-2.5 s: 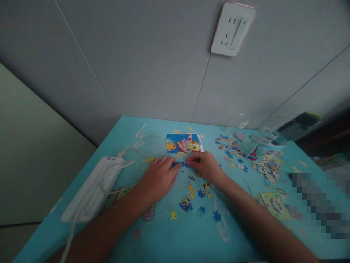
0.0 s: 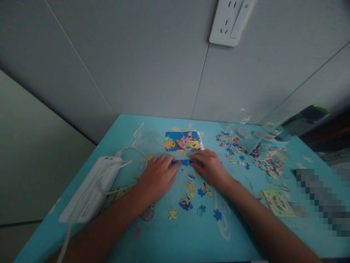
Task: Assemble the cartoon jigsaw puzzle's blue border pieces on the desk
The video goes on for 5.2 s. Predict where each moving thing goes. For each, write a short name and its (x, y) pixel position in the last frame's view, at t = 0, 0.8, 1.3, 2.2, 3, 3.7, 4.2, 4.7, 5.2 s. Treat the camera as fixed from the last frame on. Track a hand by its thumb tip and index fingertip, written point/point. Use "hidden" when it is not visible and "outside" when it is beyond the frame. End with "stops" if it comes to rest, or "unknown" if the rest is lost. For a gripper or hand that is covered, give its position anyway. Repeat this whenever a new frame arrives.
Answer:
blue border puzzle piece: hidden hidden hidden hidden (221, 163) (214, 162) (200, 161) (194, 161) (192, 162)
right hand: (192, 164)/(188, 159) (191, 165)/(188, 165) (191, 166)/(189, 167) (215, 149)/(208, 146) (224, 164)/(221, 163) (218, 160)/(214, 161) (205, 162)/(201, 162) (198, 161)/(194, 161) (196, 163)/(192, 161)

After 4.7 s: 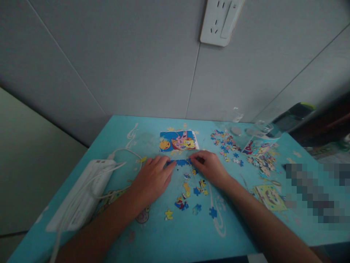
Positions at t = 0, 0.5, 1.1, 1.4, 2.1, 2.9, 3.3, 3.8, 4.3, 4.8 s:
right hand: (193, 160)/(190, 160) (191, 163)/(187, 161) (190, 164)/(187, 163) (195, 159)/(192, 159) (200, 157)/(195, 155) (210, 153)/(206, 152) (209, 154)/(205, 153) (210, 154)/(205, 153) (217, 150)/(213, 149) (212, 155)/(207, 153)

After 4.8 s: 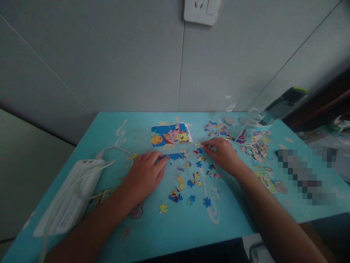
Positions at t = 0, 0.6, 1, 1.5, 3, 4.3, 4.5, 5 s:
teal and blue puzzle piece: (191, 200) (191, 200) (191, 200) (191, 200) (191, 200) (191, 200) (188, 205) (183, 180)
right hand: (205, 147)/(201, 145) (204, 149)/(202, 148) (204, 155)/(203, 156) (194, 196)/(190, 193) (184, 164)/(176, 160) (195, 208)/(190, 202) (194, 208)/(189, 206) (186, 182)/(183, 182)

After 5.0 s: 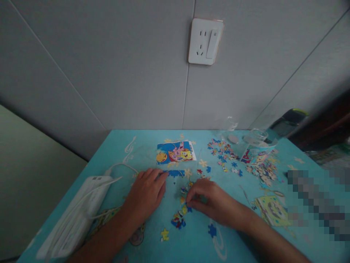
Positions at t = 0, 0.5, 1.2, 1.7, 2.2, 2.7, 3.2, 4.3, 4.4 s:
teal and blue puzzle piece: (186, 202) (195, 174) (207, 167) (199, 172) (192, 179) (180, 192) hidden hidden hidden
left hand: (164, 181)/(169, 175) (163, 183)/(171, 176) (164, 182)/(171, 176) (162, 173)/(168, 170) (172, 184)/(176, 175) (178, 190)/(179, 193) (170, 185)/(169, 187) (172, 189)/(170, 193) (172, 190)/(171, 192)
right hand: (189, 205)/(187, 205) (198, 174)/(196, 175) (209, 166)/(206, 166) (203, 172)/(201, 172) (194, 179)/(192, 178) (184, 192)/(182, 190) (218, 165)/(215, 162) (219, 167)/(216, 164) (214, 169)/(212, 165)

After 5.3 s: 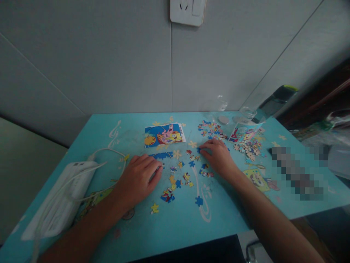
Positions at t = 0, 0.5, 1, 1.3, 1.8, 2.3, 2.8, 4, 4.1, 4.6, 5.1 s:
left hand: (160, 169)/(161, 169) (161, 169)/(162, 169) (160, 169)/(162, 169) (160, 170)/(162, 169) (161, 169)/(161, 171) (150, 158)/(151, 160) (154, 159)/(152, 163) (159, 164)/(157, 165) stops
right hand: (202, 150)/(199, 148) (202, 150)/(199, 148) (203, 147)/(200, 148) (203, 147)/(200, 148) (199, 158)/(198, 158) (199, 158)/(200, 159) (200, 157)/(201, 159) (201, 162)/(199, 162) (201, 162)/(199, 162) (192, 168)/(189, 169) (181, 188)/(177, 184)

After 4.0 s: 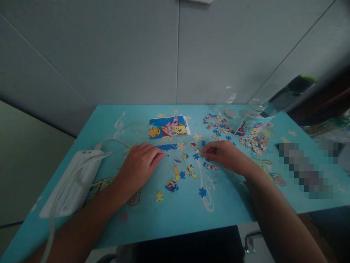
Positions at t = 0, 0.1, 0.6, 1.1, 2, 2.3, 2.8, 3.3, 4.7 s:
dark blue puzzle piece: (182, 175) (182, 175) (182, 175) (183, 175) (191, 154) (191, 154) (210, 138) (199, 162) (197, 167)
left hand: (164, 155)/(162, 156) (164, 156)/(162, 156) (164, 156)/(162, 157) (164, 156)/(163, 158) (165, 157)/(163, 159) (165, 158)/(163, 160) (164, 161)/(163, 163) (164, 162)/(163, 166) (174, 182)/(172, 186)
right hand: (205, 155)/(203, 155) (205, 155)/(203, 155) (196, 160)/(194, 161) (186, 179)/(181, 175) (192, 155)/(190, 153) (192, 156)/(190, 153) (211, 138)/(209, 136) (200, 164)/(200, 164) (198, 165)/(194, 164)

